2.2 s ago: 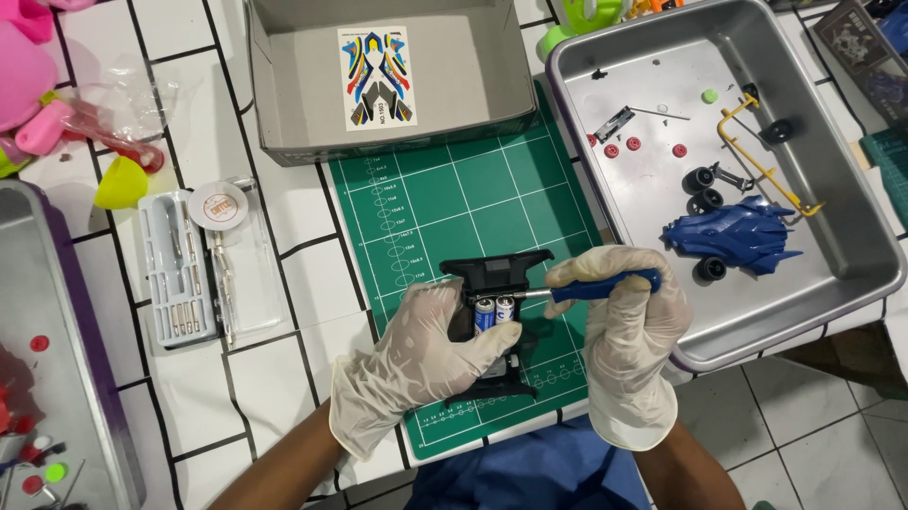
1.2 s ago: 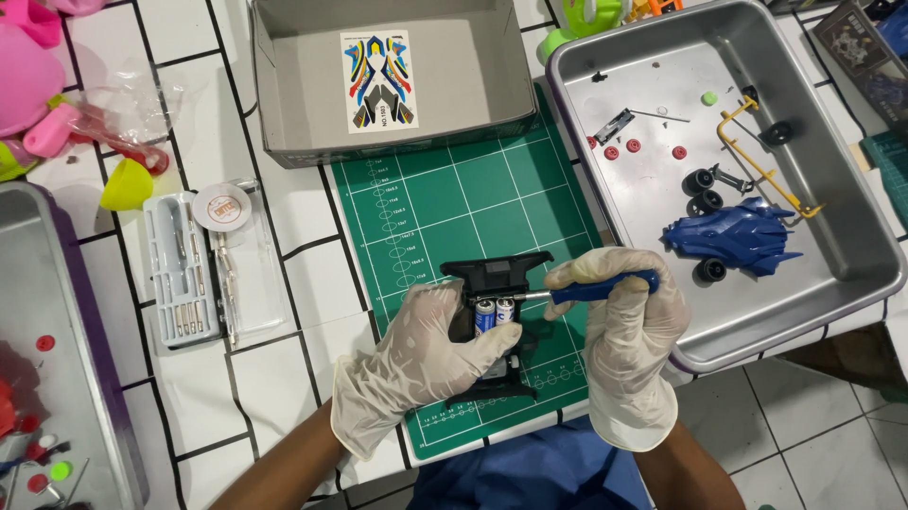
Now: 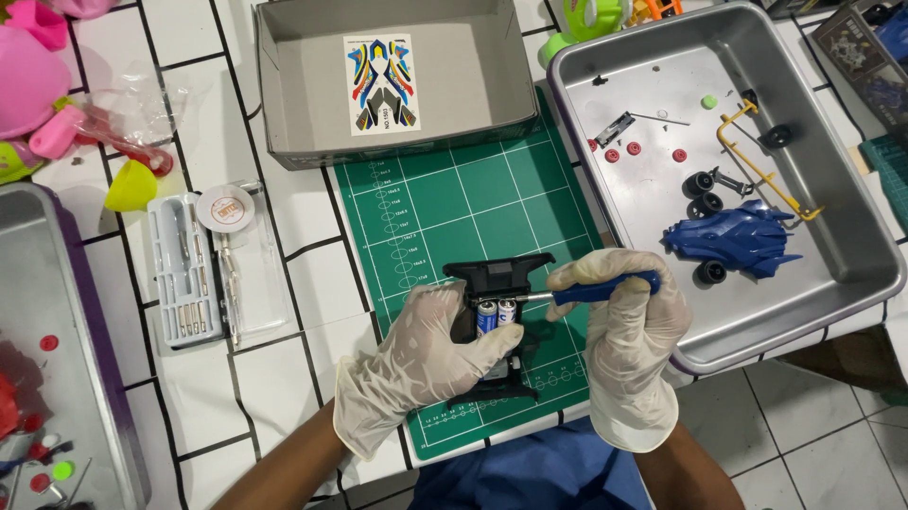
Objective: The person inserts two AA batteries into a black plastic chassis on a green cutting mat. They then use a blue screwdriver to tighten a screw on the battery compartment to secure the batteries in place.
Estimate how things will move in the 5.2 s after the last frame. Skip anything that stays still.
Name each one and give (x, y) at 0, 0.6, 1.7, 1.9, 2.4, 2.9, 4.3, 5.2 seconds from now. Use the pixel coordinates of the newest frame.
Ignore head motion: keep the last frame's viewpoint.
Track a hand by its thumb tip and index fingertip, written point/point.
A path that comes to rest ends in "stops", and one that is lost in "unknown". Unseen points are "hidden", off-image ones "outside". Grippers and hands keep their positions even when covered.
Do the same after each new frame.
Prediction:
blue screwdriver: (585, 292) (585, 292) (585, 291) (585, 290) (605, 284) (673, 256) (661, 274) (661, 274)
black plastic chassis: (495, 327) (495, 327) (495, 325) (495, 326) (495, 325) (491, 332) (484, 337) (501, 293)
blue and white AA battery: (506, 313) (507, 313) (507, 311) (506, 311) (507, 311) (502, 312) (533, 330) hidden
left hand: (515, 332)/(510, 307) (514, 332)/(509, 305) (516, 331)/(510, 308) (514, 331)/(509, 308) (518, 336)/(510, 312) (517, 327)/(494, 331) (485, 277)/(474, 338) (493, 263)/(472, 300)
right hand: (646, 282)/(597, 269) (646, 282)/(597, 270) (646, 282)/(596, 270) (645, 281)/(596, 269) (664, 285)/(617, 263) (662, 277)/(660, 251) (503, 323)/(504, 303) (91, 404)/(100, 399)

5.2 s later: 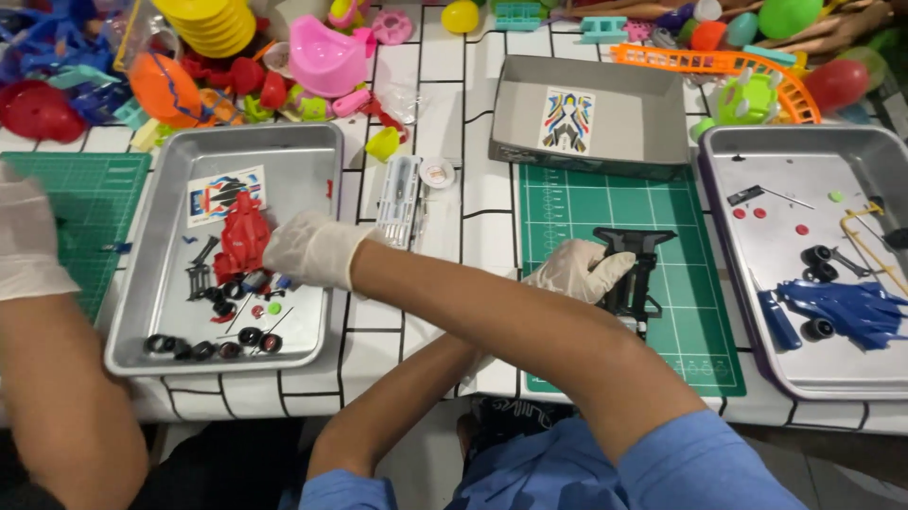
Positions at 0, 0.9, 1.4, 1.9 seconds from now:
blue toy car body shell: (848, 309) (848, 309) (872, 310) (885, 315)
left hand: (632, 253)/(600, 284) (645, 259)/(608, 276) (637, 246)/(599, 257) (608, 265)/(584, 279)
right hand: (299, 273)/(303, 274) (820, 298)/(800, 229) (879, 336)/(885, 295) (836, 217)/(815, 196)

